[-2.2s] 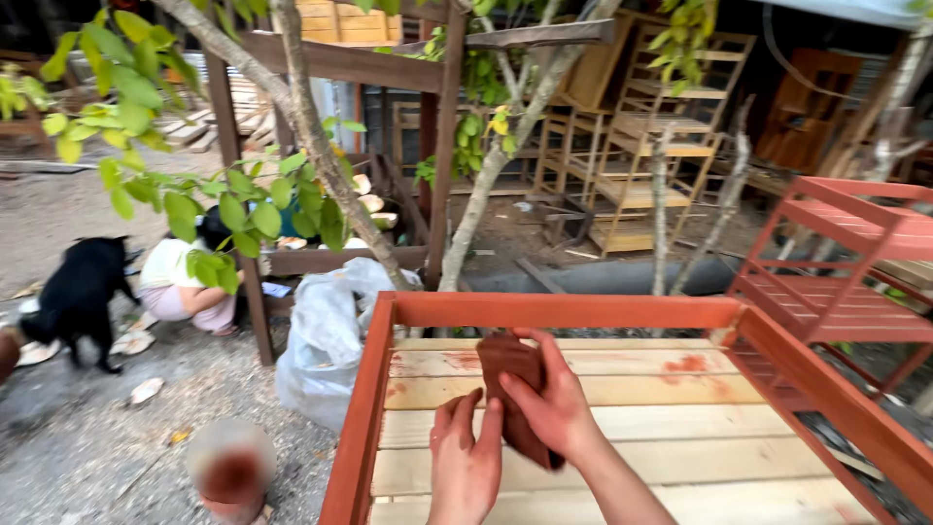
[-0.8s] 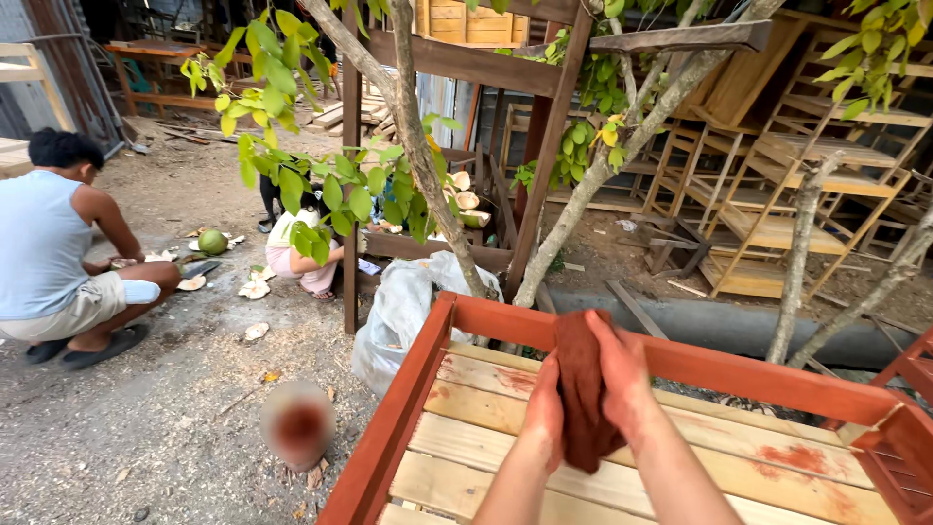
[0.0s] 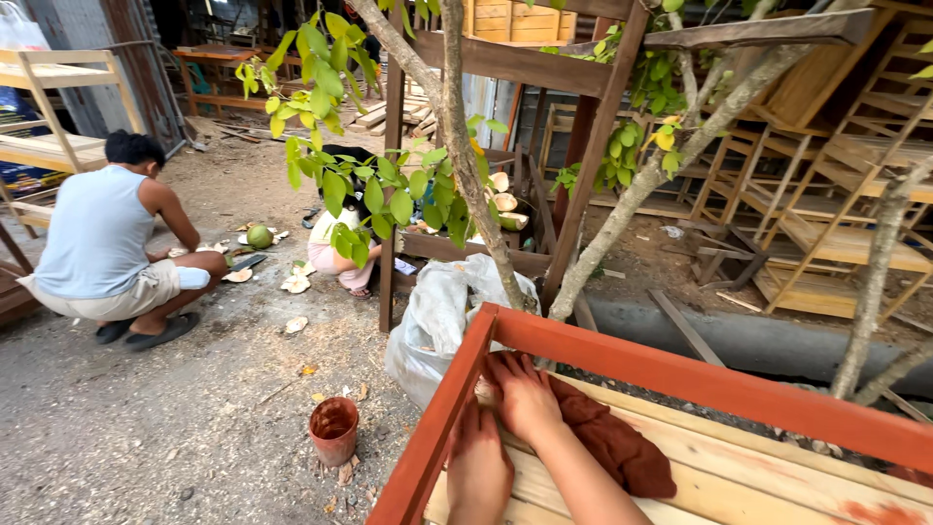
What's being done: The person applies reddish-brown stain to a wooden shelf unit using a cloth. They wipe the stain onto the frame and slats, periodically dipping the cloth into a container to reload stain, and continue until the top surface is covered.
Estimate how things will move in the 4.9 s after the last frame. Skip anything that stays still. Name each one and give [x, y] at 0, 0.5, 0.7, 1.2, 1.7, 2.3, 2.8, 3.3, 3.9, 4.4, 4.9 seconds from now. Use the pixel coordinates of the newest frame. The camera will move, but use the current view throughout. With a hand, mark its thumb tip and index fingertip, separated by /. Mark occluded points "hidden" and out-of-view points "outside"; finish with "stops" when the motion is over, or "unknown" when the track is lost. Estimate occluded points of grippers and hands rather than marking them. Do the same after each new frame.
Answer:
reddish-brown staining cloth: [601, 435] [599, 435] [599, 434] [592, 438] [599, 438] [669, 457] [614, 422] [672, 449] [675, 443] [643, 430] [634, 426]
left hand: [494, 446]/[487, 409] [491, 443]/[483, 411] [490, 446]/[482, 402] [491, 446]/[484, 415] [497, 453]/[491, 412] [502, 448]/[498, 412] [504, 440]/[499, 409] [510, 428]/[504, 387] [511, 431]/[503, 389] [507, 423]/[504, 390] [508, 419]/[505, 393]
right hand: [493, 385]/[492, 353] [507, 421]/[492, 389] [495, 391]/[493, 366] [503, 390]/[520, 358] [502, 381]/[500, 354] [600, 422]/[586, 386] [515, 378]/[503, 369] [601, 408]/[603, 378] [596, 410]/[582, 385] [550, 396]/[537, 372] [532, 391]/[523, 368]

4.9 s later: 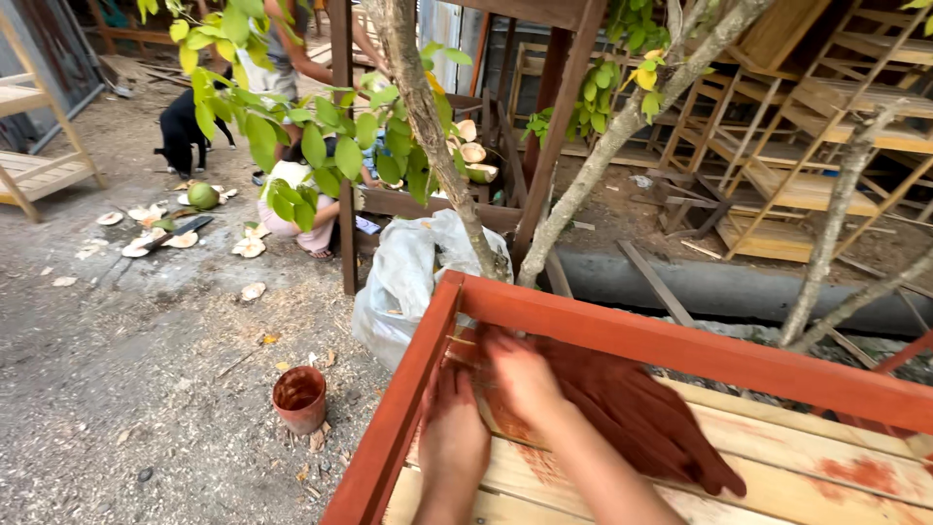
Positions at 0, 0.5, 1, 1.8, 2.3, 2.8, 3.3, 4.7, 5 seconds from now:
reddish-brown staining cloth: [620, 405] [593, 391] [591, 391] [596, 393] [594, 391] [592, 389] [595, 391] [650, 407] [710, 419]
left hand: [470, 407]/[466, 374] [465, 404]/[449, 360] [462, 395]/[442, 350] [466, 392]/[438, 347] [461, 389]/[441, 358] [461, 392]/[440, 351] [461, 396]/[440, 356] [459, 393]/[450, 353] [523, 412]/[514, 363]
right hand: [500, 367]/[489, 340] [446, 343]/[457, 323] [450, 357]/[454, 331] [448, 339]/[459, 313] [440, 331]/[458, 301] [446, 332]/[451, 310] [451, 342]/[451, 314] [557, 377]/[555, 355] [621, 390]/[617, 365]

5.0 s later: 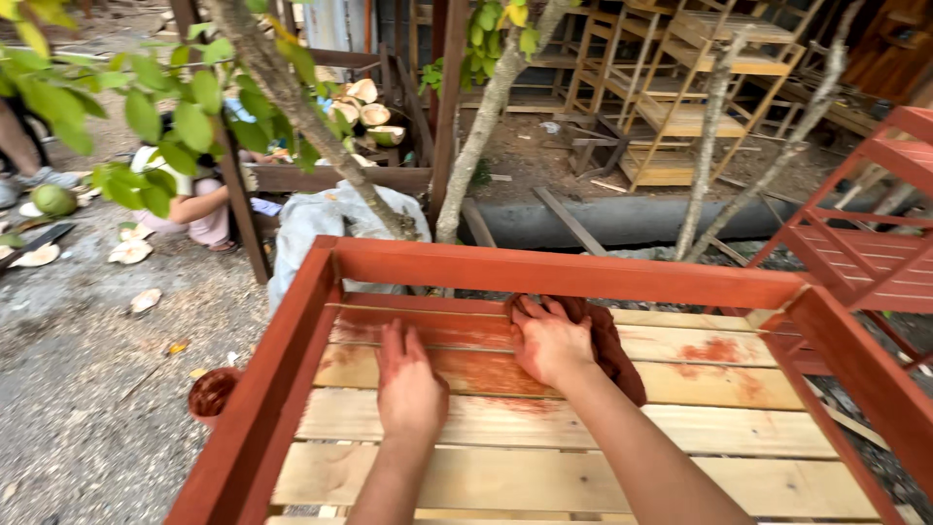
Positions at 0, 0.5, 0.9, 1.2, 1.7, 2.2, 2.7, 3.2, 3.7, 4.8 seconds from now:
reddish-brown staining cloth: [598, 343] [698, 353] [621, 338] [678, 347] [688, 353] [678, 378] [626, 355] [662, 363] [674, 359] [716, 371]
left hand: [422, 376]/[407, 328] [516, 362]/[498, 321] [492, 355]/[476, 314] [497, 362]/[484, 320] [483, 357]/[472, 318] [475, 362]/[460, 316] [475, 347]/[462, 311] stops
right hand: [516, 333]/[513, 309] [610, 338]/[606, 315] [516, 335]/[508, 308] [607, 343]/[600, 318] [679, 315]/[682, 301] [553, 325]/[551, 301] [474, 324]/[471, 292] [543, 330]/[540, 305] [600, 336]/[580, 300] [644, 341]/[642, 311]

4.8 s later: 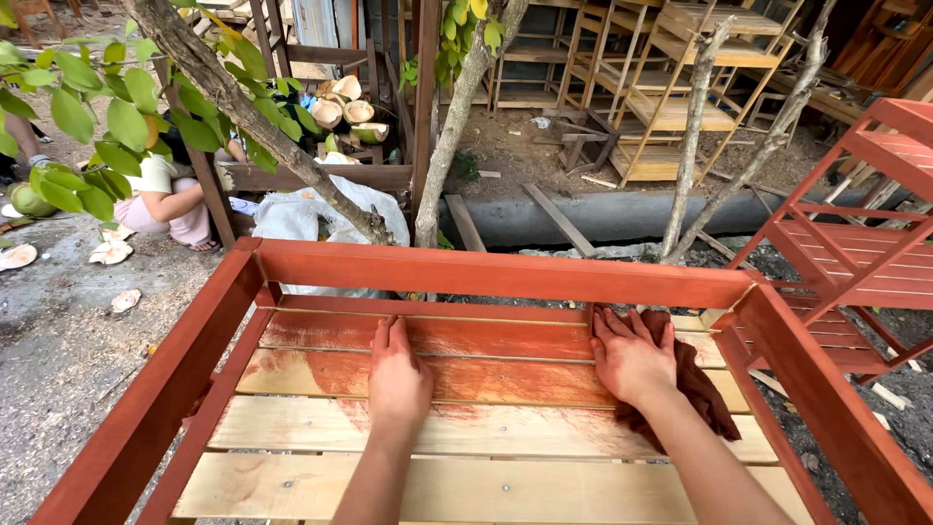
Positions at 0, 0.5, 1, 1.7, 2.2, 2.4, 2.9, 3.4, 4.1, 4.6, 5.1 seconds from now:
reddish-brown staining cloth: [674, 376] [674, 375] [680, 380] [663, 371] [671, 395] [681, 375] [692, 376] [687, 371] [689, 373] [674, 396] [698, 378]
left hand: [413, 358]/[399, 316] [477, 365]/[453, 319] [537, 360]/[530, 317] [537, 349]/[534, 316] [536, 354]/[536, 318] [535, 351]/[537, 316] [544, 346]/[545, 316] [543, 342]/[543, 315] [545, 353]/[543, 321] [544, 360]/[541, 319] [541, 359]/[543, 322]
right hand: [600, 344]/[601, 312] [588, 345]/[583, 320] [601, 343]/[594, 319] [560, 330]/[564, 302] [649, 343]/[649, 320] [591, 341]/[589, 327] [601, 342]/[594, 324] [596, 332]/[601, 307] [601, 338]/[604, 313] [661, 342]/[659, 332] [592, 347]/[589, 323]

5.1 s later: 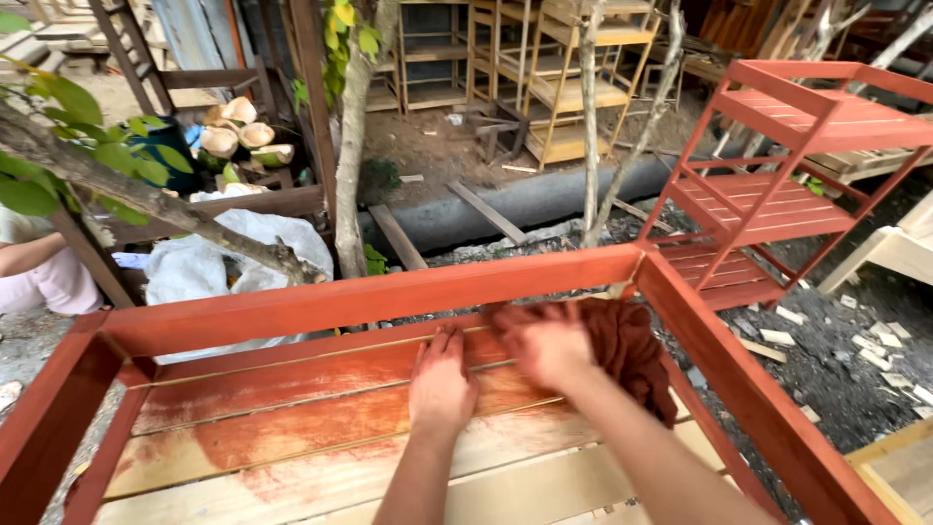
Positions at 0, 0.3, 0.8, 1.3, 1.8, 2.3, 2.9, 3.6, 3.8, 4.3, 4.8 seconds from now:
reddish-brown staining cloth: [615, 353] [628, 355] [612, 359] [632, 356] [636, 336] [611, 291] [560, 385] [566, 394] [568, 393] [578, 387] [575, 373]
left hand: [462, 370]/[458, 330] [462, 365]/[456, 329] [458, 363]/[455, 330] [459, 364]/[457, 332] [573, 375]/[522, 326] [575, 312]/[556, 277] [578, 309]/[553, 311] [613, 353]/[612, 348] [610, 342]/[610, 329] [562, 347]/[561, 329] [555, 346]/[544, 323]
right hand: [513, 344]/[508, 319] [544, 342]/[548, 339] [504, 347]/[505, 341] [549, 345]/[548, 343] [628, 280]/[625, 241] [709, 234]/[729, 190] [637, 381]/[627, 346] [670, 342]/[621, 335] [676, 354]/[664, 325] [595, 348]/[612, 317] [588, 319]/[594, 312]

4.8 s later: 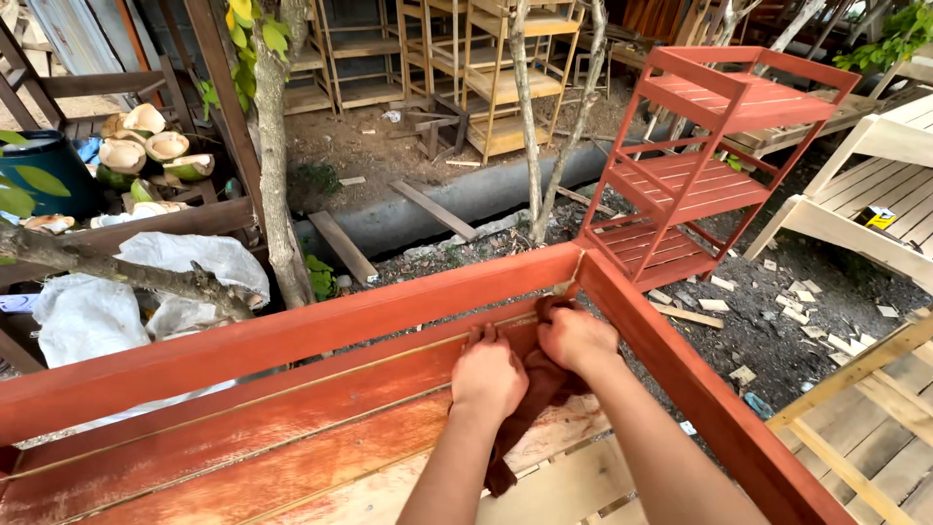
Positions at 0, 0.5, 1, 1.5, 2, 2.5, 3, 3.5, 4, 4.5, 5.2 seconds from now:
reddish-brown staining cloth: [534, 382] [535, 382] [534, 376] [528, 393] [550, 389] [544, 395] [520, 394] [505, 403] [497, 400] stops
left hand: [510, 356]/[497, 332] [508, 356]/[495, 332] [509, 358]/[494, 329] [501, 357]/[496, 342] [583, 325]/[553, 325] [583, 316]/[569, 307] [587, 283]/[580, 300] [581, 301]/[569, 286] [574, 323]/[564, 276] [578, 305]/[562, 268] [575, 315]/[563, 285]
right hand: [542, 324]/[547, 314] [534, 307]/[548, 304] [532, 300]/[549, 297] [543, 335]/[555, 324] [605, 350]/[582, 324] [594, 388]/[585, 335] [579, 378]/[579, 319] [565, 380]/[578, 320] [564, 379]/[574, 331] stops

